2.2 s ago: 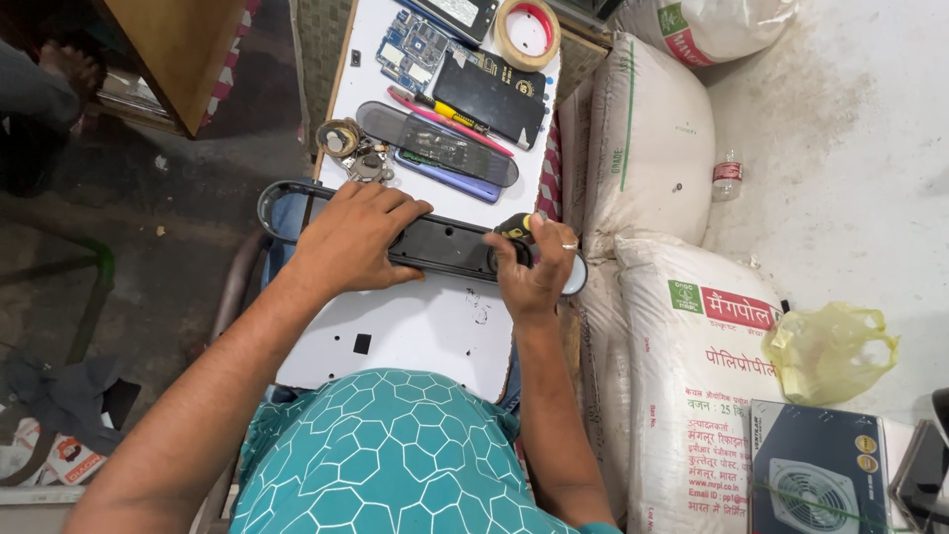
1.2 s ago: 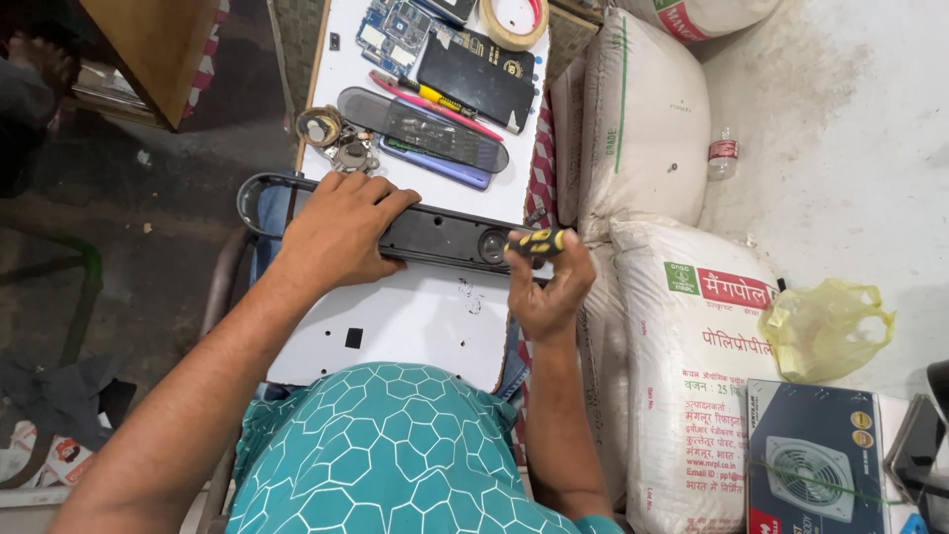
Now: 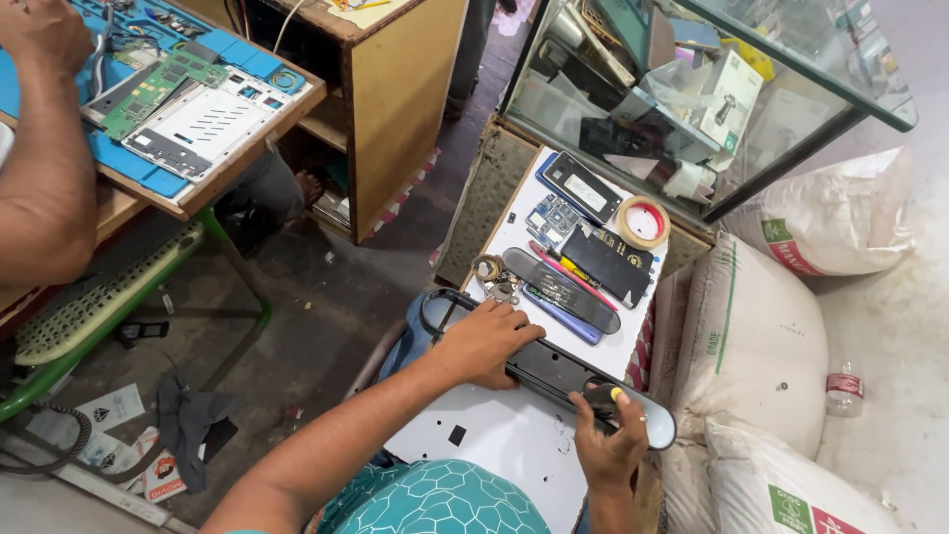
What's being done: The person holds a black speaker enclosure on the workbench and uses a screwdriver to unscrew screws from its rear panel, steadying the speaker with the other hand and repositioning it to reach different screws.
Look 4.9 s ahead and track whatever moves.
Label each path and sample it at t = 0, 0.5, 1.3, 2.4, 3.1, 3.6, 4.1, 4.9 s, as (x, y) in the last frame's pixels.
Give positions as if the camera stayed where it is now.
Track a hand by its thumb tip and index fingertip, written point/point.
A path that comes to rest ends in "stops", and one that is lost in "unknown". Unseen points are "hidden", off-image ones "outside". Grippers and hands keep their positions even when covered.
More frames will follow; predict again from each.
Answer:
black and yellow screwdriver: (599, 396) (598, 395) (595, 396) (598, 399) (688, 431) (664, 435) (635, 421) (671, 418)
right hand: (574, 396)/(619, 397) (573, 393)/(615, 392) (576, 401)/(609, 384) (575, 397)/(616, 388) (656, 420)/(738, 442) (636, 428)/(707, 435) (606, 419)/(657, 420) (647, 409)/(713, 413)

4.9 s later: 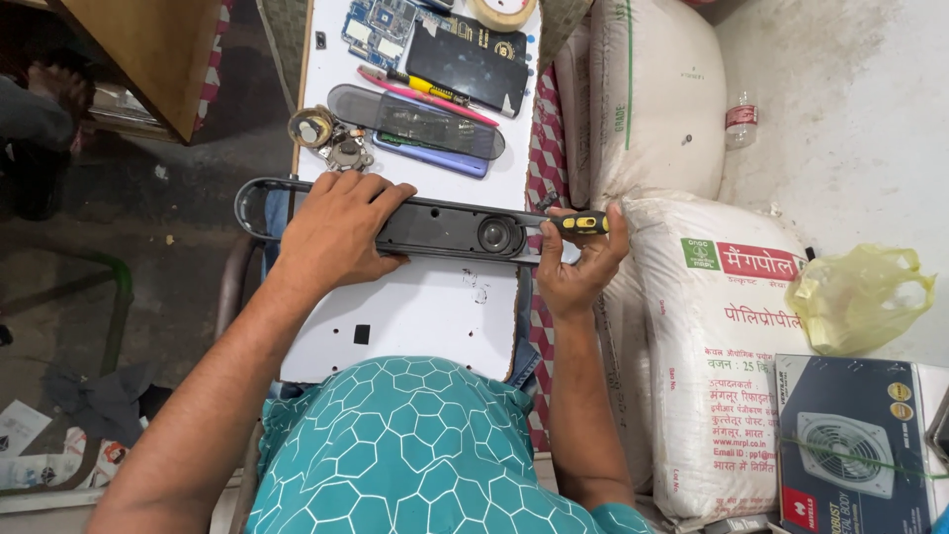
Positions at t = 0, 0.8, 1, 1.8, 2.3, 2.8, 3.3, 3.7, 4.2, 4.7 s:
long black speaker enclosure: (409, 225) (415, 225) (421, 225) (440, 226) (439, 225) (432, 229) (437, 228) stops
black and yellow screwdriver: (572, 224) (541, 213) (556, 209) (478, 231) (473, 228) (477, 232) (421, 229) (422, 235) (417, 231) (414, 228)
left hand: (401, 266)/(407, 189) (389, 264)/(424, 169) (389, 257)/(423, 167) (406, 261)/(437, 182) (408, 261)/(432, 171) (403, 259)/(427, 162) stops
right hand: (547, 223)/(611, 204) (514, 218)/(568, 194) (523, 211)/(583, 190) (452, 238)/(501, 208) (448, 240)/(497, 207) (446, 245)/(506, 208) (403, 241)/(429, 211) (404, 242)/(427, 225) stops

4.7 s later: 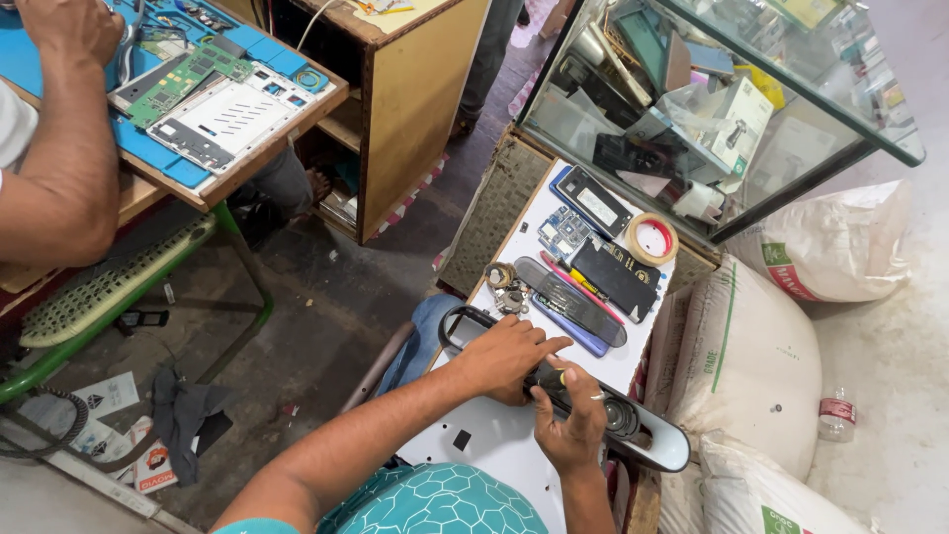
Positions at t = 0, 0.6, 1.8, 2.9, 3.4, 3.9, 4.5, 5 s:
left hand: (521, 398)/(567, 336) (521, 395)/(568, 330) (524, 399)/(560, 352) (523, 398)/(566, 342) (521, 395)/(567, 337) (523, 397)/(566, 339) (498, 394)/(529, 334) (501, 393)/(531, 334)

